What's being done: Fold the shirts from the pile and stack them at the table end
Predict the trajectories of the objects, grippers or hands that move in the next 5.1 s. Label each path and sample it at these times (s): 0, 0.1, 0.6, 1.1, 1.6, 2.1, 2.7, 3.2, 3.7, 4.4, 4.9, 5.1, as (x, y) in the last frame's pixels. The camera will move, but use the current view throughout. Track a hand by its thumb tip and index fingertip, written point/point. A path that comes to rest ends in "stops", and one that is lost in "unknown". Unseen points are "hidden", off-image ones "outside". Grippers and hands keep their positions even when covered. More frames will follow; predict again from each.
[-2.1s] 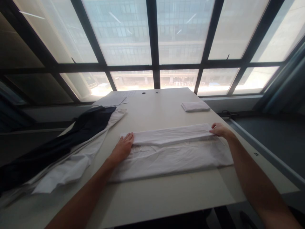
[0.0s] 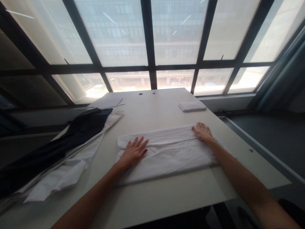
white shirt: (169, 153) (169, 153) (167, 151) (170, 148) (170, 148) (170, 148) (171, 148) (172, 148) (173, 148) (172, 148) (173, 147) (176, 146)
right hand: (193, 127)/(196, 123) (195, 126)/(199, 122) (198, 124)/(201, 121) (165, 150)/(166, 139) (164, 148)/(162, 139) (163, 148)/(162, 139) (165, 148)/(163, 139) stops

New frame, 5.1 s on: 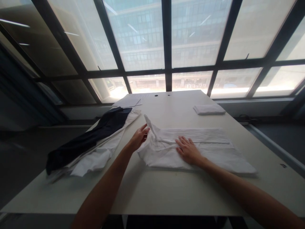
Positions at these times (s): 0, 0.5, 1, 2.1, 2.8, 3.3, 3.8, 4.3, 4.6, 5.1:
white shirt: (190, 148) (197, 150) stops
right hand: (177, 148)/(176, 140) (178, 148)/(175, 142) (179, 145)/(178, 138) (176, 131)/(177, 125) (175, 129)/(177, 125) (175, 131)/(175, 125) (176, 135)/(175, 126) (181, 127)/(179, 124) (168, 134)/(163, 132) (172, 134)/(173, 128)

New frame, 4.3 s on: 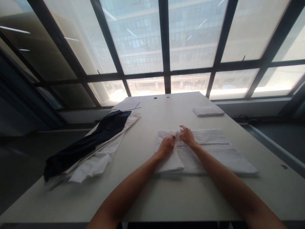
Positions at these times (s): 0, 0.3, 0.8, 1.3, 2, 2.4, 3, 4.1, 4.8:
left hand: (173, 139)/(176, 140) (176, 145)/(178, 137) (171, 139)/(170, 133) (175, 145)/(173, 134) (179, 172)/(187, 160) (181, 165)/(178, 147) (181, 166)/(178, 147) (181, 163)/(177, 147) (181, 163)/(178, 146)
right hand: (181, 130)/(179, 126) (167, 137)/(163, 135) (172, 136)/(173, 131) (173, 138)/(172, 131) (173, 135)/(172, 131) (175, 132)/(175, 127) (178, 131)/(175, 129) (213, 130)/(213, 131) (228, 142)/(228, 142)

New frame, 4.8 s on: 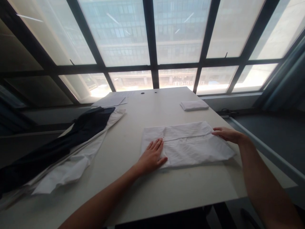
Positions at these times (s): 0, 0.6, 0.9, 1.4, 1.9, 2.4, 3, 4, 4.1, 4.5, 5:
white shirt: (182, 145) (176, 145) (174, 145) (183, 146) (179, 146) (169, 152) (167, 154) (165, 153) stops
left hand: (167, 158)/(164, 142) (167, 159)/(165, 143) (168, 159)/(165, 143) (175, 141)/(178, 133) (183, 133)/(185, 128) (169, 140)/(164, 131) (168, 130)/(169, 125) (148, 125)/(144, 119) (148, 123)/(146, 120) (151, 126)/(152, 123) (149, 127)/(150, 122)
right hand: (211, 134)/(211, 134) (194, 131)/(191, 125) (188, 131)/(185, 126) (220, 138)/(220, 138) (221, 145)/(221, 137) (198, 124)/(198, 119) (179, 136)/(180, 129) (175, 122)/(176, 122) (174, 122)/(175, 123) (174, 120)/(174, 120) (175, 125)/(173, 120)

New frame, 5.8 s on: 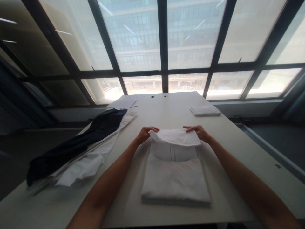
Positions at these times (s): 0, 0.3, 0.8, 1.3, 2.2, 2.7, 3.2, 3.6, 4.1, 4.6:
left hand: (157, 135)/(157, 133) (156, 138)/(157, 137) (155, 139)/(157, 138) (157, 144)/(159, 141) (156, 147)/(160, 143) (157, 138)/(161, 135) (158, 137)/(162, 135) (159, 131)/(161, 131) (159, 151)/(165, 144) (157, 151)/(163, 147)
right hand: (189, 135)/(187, 132) (189, 137)/(185, 136) (189, 137)/(185, 132) (190, 135)/(186, 134) (191, 141)/(184, 137) (188, 133)/(185, 129) (189, 135)/(183, 126) (188, 127)/(183, 128) (193, 146)/(183, 140) (191, 143)/(185, 139)

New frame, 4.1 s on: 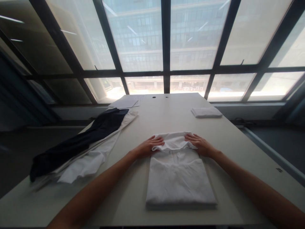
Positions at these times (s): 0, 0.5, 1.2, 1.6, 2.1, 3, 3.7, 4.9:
left hand: (160, 151)/(166, 144) (158, 151)/(163, 147) (156, 155)/(162, 148) (152, 156)/(158, 145) (155, 151)/(159, 149) (189, 148)/(194, 142) (189, 151)/(195, 147) (189, 151)/(195, 147)
right hand: (193, 147)/(184, 141) (192, 144)/(185, 139) (192, 155)/(185, 147) (195, 154)/(186, 148) (198, 148)/(187, 141) (199, 137)/(195, 135) (191, 135)/(190, 136) (182, 130)/(183, 126)

